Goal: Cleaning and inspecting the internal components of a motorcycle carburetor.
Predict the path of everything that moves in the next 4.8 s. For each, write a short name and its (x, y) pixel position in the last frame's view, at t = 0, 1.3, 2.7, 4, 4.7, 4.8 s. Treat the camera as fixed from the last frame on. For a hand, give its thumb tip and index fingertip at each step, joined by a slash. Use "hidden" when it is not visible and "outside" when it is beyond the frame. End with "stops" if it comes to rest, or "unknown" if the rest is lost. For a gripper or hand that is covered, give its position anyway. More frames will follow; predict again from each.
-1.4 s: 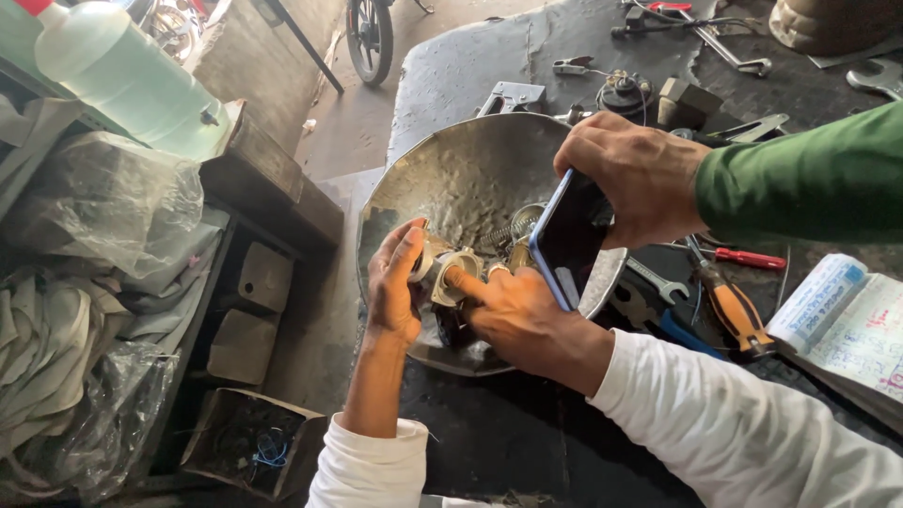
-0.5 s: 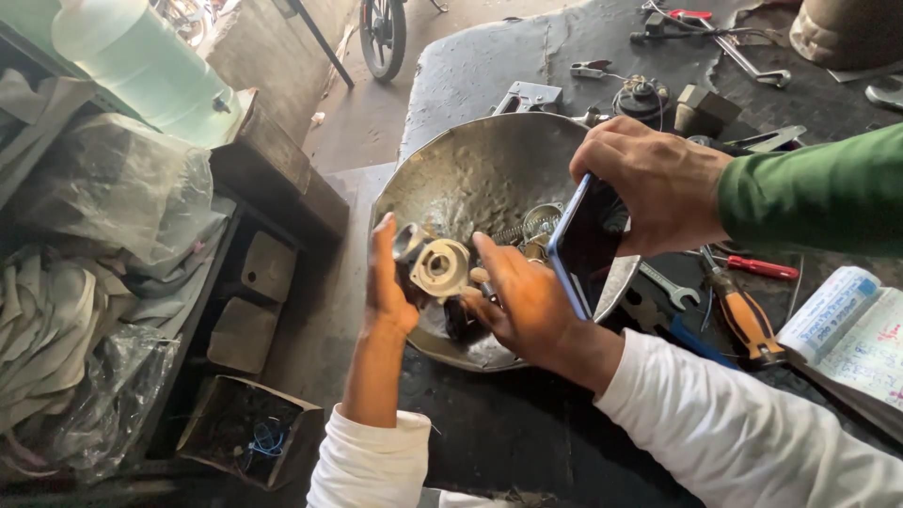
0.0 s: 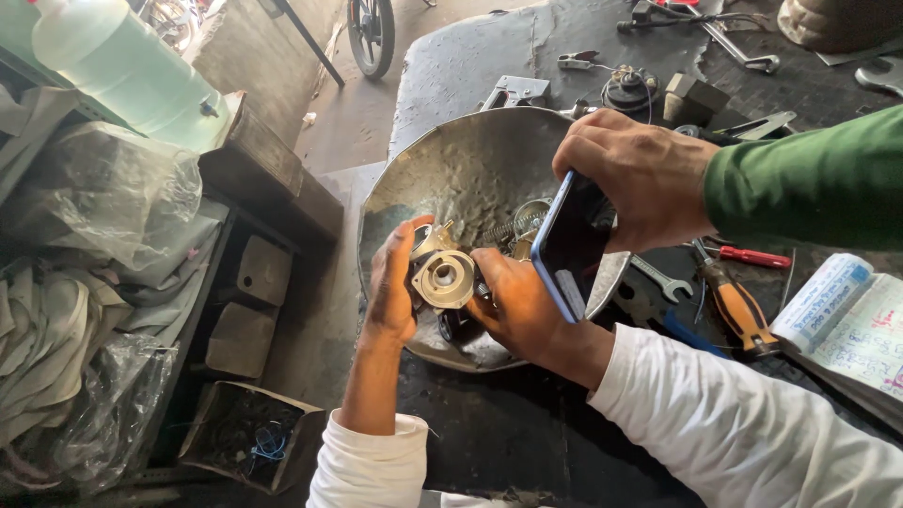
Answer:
silver metal carburetor body: (440, 271) (449, 262) (430, 257) (447, 267) (416, 246) (422, 252)
left hand: (400, 225)/(434, 219) (445, 243)/(429, 225) (431, 242)/(396, 215) (453, 252)/(409, 213) (371, 227)/(376, 208) (375, 229)/(389, 209)
right hand: (466, 297)/(471, 264) (493, 292)/(458, 269) (492, 298)/(462, 264) (490, 342)/(479, 333) (490, 266)/(476, 258) (491, 259)/(477, 250)

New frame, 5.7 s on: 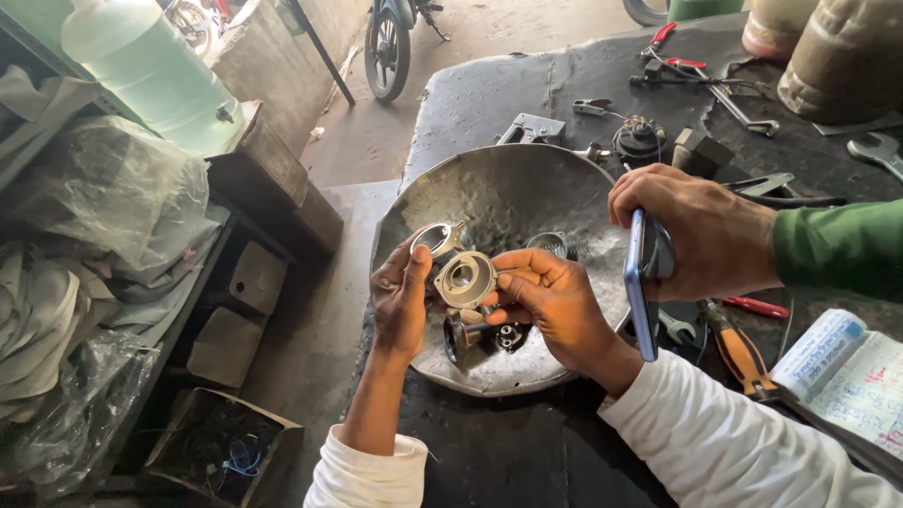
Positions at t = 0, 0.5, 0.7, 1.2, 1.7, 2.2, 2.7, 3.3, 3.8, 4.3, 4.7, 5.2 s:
silver metal carburetor body: (454, 268) (451, 266) (445, 268) (430, 267) (430, 269) (455, 286) (460, 273) (467, 262) (460, 280) (439, 279) (430, 272) (446, 280)
left hand: (419, 251)/(437, 234) (434, 251)/(425, 235) (432, 251)/(420, 237) (418, 257)/(406, 231) (412, 248)/(409, 235) (445, 268)/(434, 245) (457, 273)/(429, 233) (482, 296)/(441, 237) (421, 245)/(443, 243) (386, 252)/(416, 244) (362, 262)/(402, 237) (372, 247)/(421, 230)
right hand: (507, 276)/(490, 267) (504, 279)/(491, 272) (496, 305)/(476, 266) (481, 325)/(487, 326) (485, 339)/(485, 327) (486, 373)/(495, 367) (467, 351)/(489, 364) (502, 279)/(491, 276) (491, 295)/(478, 271) (453, 369)/(455, 358) (484, 298)/(471, 305) (487, 293)/(474, 290)

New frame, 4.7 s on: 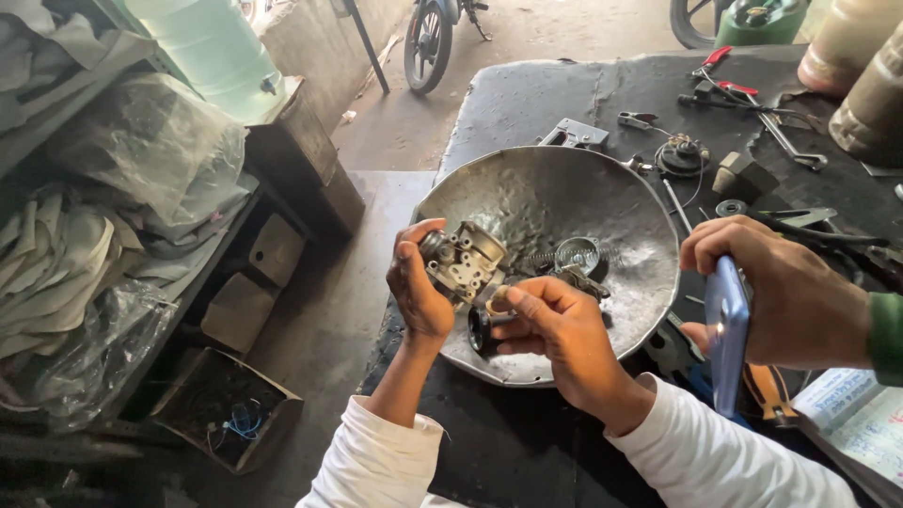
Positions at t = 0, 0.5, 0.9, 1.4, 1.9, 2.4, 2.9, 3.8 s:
silver metal carburetor body: (464, 262) (476, 273) (466, 253) (466, 255) (456, 254) (436, 256) (434, 252) (433, 249)
left hand: (401, 245)/(439, 225) (408, 232)/(456, 221) (432, 244)/(442, 217) (432, 258)/(437, 219) (425, 254)/(431, 220) (396, 244)/(415, 238) (392, 243)/(412, 235) (389, 241)/(407, 236)
right hand: (515, 294)/(500, 300) (515, 290)/(501, 286) (509, 312)/(503, 290) (491, 355)/(471, 297) (470, 381)/(465, 365) (463, 422)/(470, 413) (469, 441)/(462, 416) (479, 361)/(464, 302)

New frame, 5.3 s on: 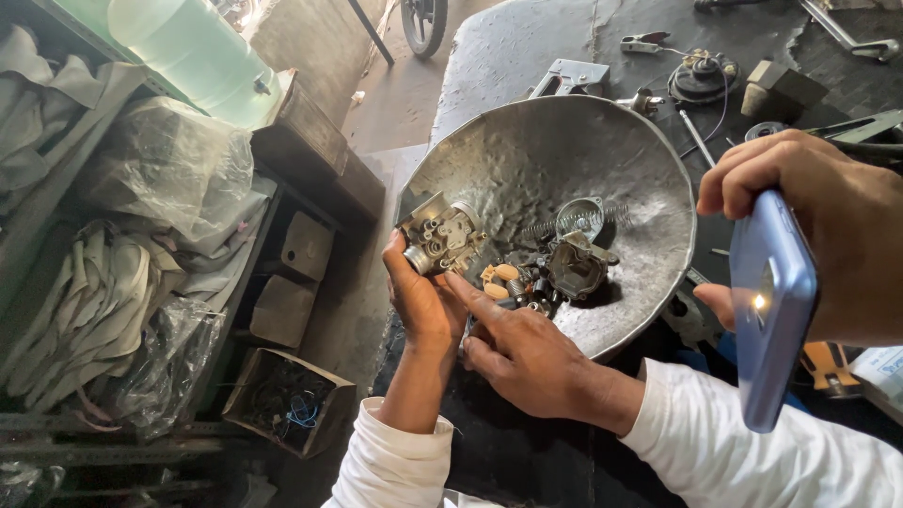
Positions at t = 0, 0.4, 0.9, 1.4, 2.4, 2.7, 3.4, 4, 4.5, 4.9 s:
silver metal carburetor body: (443, 236) (442, 240) (442, 259) (461, 265) (473, 264) (472, 268) (475, 271) (481, 269) stops
left hand: (389, 235)/(415, 223) (394, 234)/(417, 224) (378, 228)/(424, 221) (395, 227)/(449, 228) (412, 222)/(443, 239) (416, 223)/(450, 232) (435, 229)/(473, 247) (443, 233)/(468, 239) (446, 233)/(474, 242) (452, 238)/(476, 244)
right hand: (472, 345)/(457, 265) (469, 354)/(444, 276) (482, 313)/(498, 222) (475, 316)/(511, 231) (470, 310)/(504, 261) (465, 318)/(518, 279) (470, 310)/(527, 303) (493, 296)/(501, 314) (506, 293)/(505, 317) (508, 298)/(507, 324)

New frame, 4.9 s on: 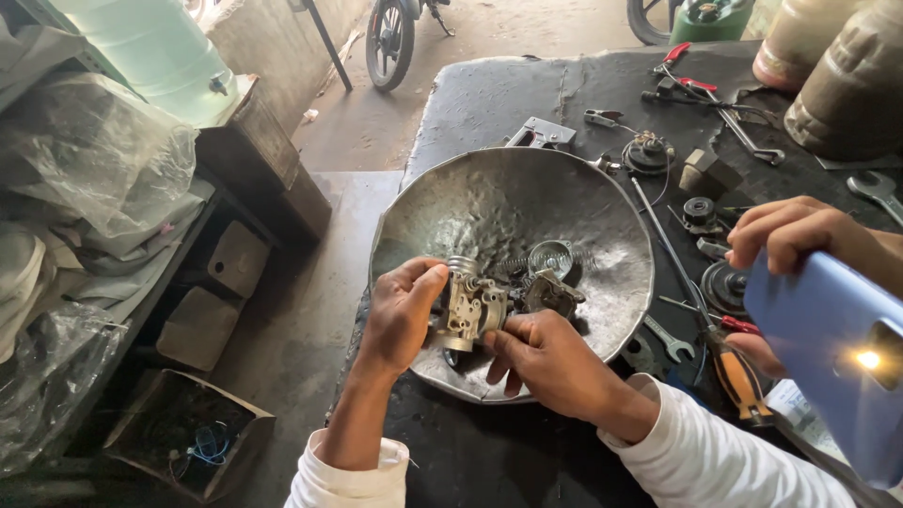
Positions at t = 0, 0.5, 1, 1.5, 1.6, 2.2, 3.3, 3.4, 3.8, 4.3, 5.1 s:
silver metal carburetor body: (467, 306) (466, 301) (465, 303) (468, 299) (468, 298) (475, 290) (477, 274) (479, 268) (502, 272) (477, 259) (476, 260)
left hand: (441, 268)/(460, 276) (434, 263)/(456, 263) (429, 260)/(453, 272) (431, 261)/(455, 276) (433, 261)/(457, 276) (432, 265)/(455, 250) (436, 270)/(449, 241) (449, 271)/(448, 231) (469, 282)/(442, 226) (444, 263)/(448, 239) (446, 268)/(450, 238)
right hand: (486, 334)/(480, 359) (492, 329)/(486, 346) (491, 330)/(487, 347) (498, 316)/(495, 339) (499, 314)/(494, 336) (515, 296)/(498, 294) (519, 274)/(513, 249) (516, 271)/(511, 251) (530, 269)/(524, 241) (529, 271)/(519, 274) (504, 287)/(506, 289)

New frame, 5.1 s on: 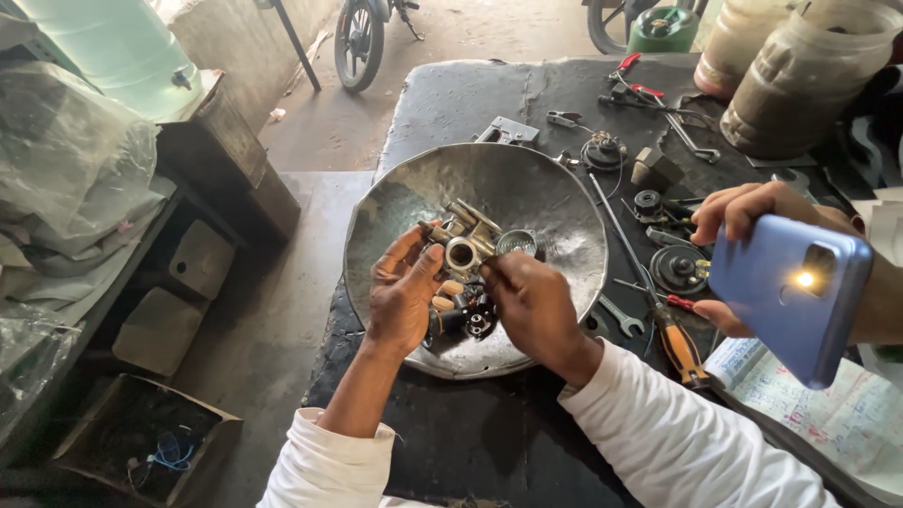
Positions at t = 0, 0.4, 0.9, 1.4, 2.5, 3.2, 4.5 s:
silver metal carburetor body: (460, 244) (459, 250) (445, 229) (391, 232) (414, 227) (428, 236) (439, 247)
left hand: (433, 250)/(436, 225) (429, 257)/(430, 231) (414, 236)/(409, 229) (345, 227)/(381, 210) (374, 212)/(413, 195) (379, 218)/(444, 220) (407, 215)/(430, 221)
right hand: (486, 267)/(487, 270) (488, 269)/(484, 283) (533, 313)/(526, 314) outside (627, 300)/(594, 291) (565, 295)/(571, 272) (582, 286)/(586, 282)

